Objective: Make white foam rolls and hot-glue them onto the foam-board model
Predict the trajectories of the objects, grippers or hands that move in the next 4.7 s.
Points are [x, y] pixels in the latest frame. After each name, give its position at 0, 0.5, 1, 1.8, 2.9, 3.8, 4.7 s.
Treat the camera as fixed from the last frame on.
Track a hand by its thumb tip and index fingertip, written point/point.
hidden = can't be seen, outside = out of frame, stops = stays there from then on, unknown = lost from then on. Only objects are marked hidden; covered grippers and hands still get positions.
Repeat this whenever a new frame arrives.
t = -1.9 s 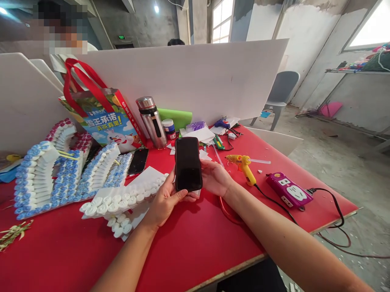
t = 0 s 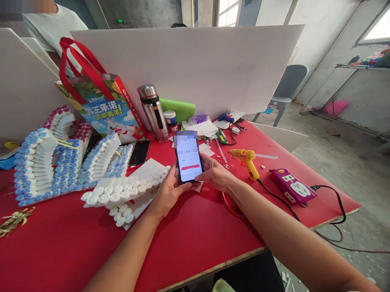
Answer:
right hand: [198, 180]/[191, 155] [197, 175]/[191, 156] [202, 149]/[191, 158] [206, 150]/[203, 157] [206, 150]/[203, 157] [196, 166]/[195, 154] [205, 149]/[201, 160]

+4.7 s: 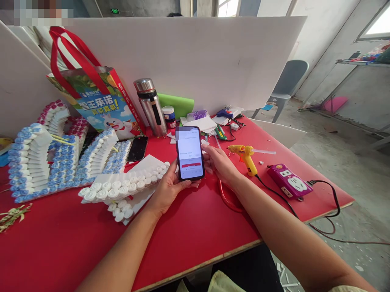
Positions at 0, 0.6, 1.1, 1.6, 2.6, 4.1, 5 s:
black smartphone with timer app: [190, 153] [190, 153] [191, 154] [192, 155] [196, 158] stops
left hand: [194, 178]/[185, 154] [194, 179]/[186, 155] [195, 181]/[188, 158] [195, 182]/[187, 156] [198, 184]/[193, 161] stops

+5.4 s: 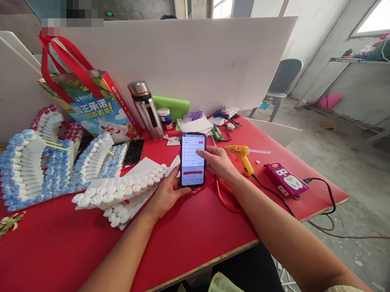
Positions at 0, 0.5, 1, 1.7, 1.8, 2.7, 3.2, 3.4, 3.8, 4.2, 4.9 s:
right hand: [197, 150]/[196, 154] [198, 146]/[201, 158] [198, 150]/[204, 159] [198, 147]/[202, 159] [198, 147]/[203, 159] [197, 153]/[198, 158] [199, 150]/[203, 160] [200, 151]/[201, 159] [196, 162]/[190, 154] [199, 150]/[200, 158] [199, 151]/[193, 154]

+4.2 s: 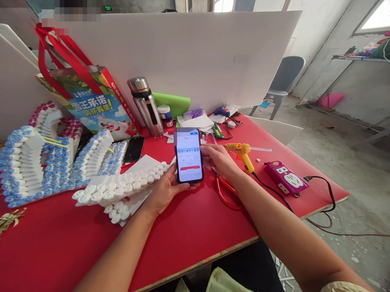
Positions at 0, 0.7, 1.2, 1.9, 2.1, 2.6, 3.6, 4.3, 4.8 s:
black smartphone with timer app: [189, 156] [189, 156] [189, 156] [189, 145] [181, 124] [154, 126] stops
left hand: [192, 183]/[186, 158] [192, 183]/[184, 157] [192, 183]/[185, 156] [193, 182]/[187, 160] [193, 182]/[185, 161] [189, 180]/[186, 163] [188, 179]/[186, 164] [190, 180]/[192, 168] [190, 183]/[189, 179]
right hand: [200, 148]/[200, 156] [199, 149]/[194, 151] [200, 148]/[195, 151] [201, 139]/[200, 143] [193, 119]/[192, 124] [163, 122]/[163, 124] [162, 125]/[160, 128] [172, 156]/[182, 161] [174, 166]/[181, 174]

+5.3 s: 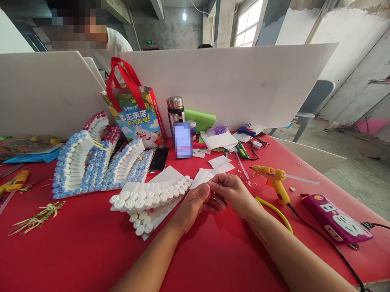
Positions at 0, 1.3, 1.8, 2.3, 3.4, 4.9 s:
left hand: [209, 184]/[224, 193] [210, 185]/[216, 192] [207, 190]/[218, 187] [208, 192]/[215, 197] [211, 204]/[209, 204] [212, 193]/[214, 201]
right hand: [207, 185]/[211, 191] [212, 189]/[208, 193] [212, 193]/[210, 199] [213, 194]/[208, 197] [167, 172]/[159, 168] [218, 182]/[216, 184]

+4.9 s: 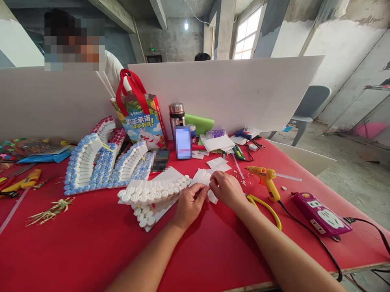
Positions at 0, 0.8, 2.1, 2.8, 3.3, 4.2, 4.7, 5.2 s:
thin white foam sheet: [204, 181] [212, 184] [212, 181] [205, 182] [214, 188] [222, 188] [220, 197] [220, 193]
left hand: [208, 189]/[211, 197] [211, 199]/[212, 197] [215, 193]/[202, 167] [197, 177]/[200, 185] [213, 188]/[213, 182] [199, 178]/[199, 177] [201, 179]/[203, 178] [202, 179]/[204, 177]
right hand: [215, 181]/[213, 183] [218, 172]/[220, 177] [222, 167]/[221, 164] [222, 165]/[217, 163] [215, 173]/[218, 179] [223, 168]/[228, 177] [214, 179]/[213, 183] [218, 180]/[209, 176]

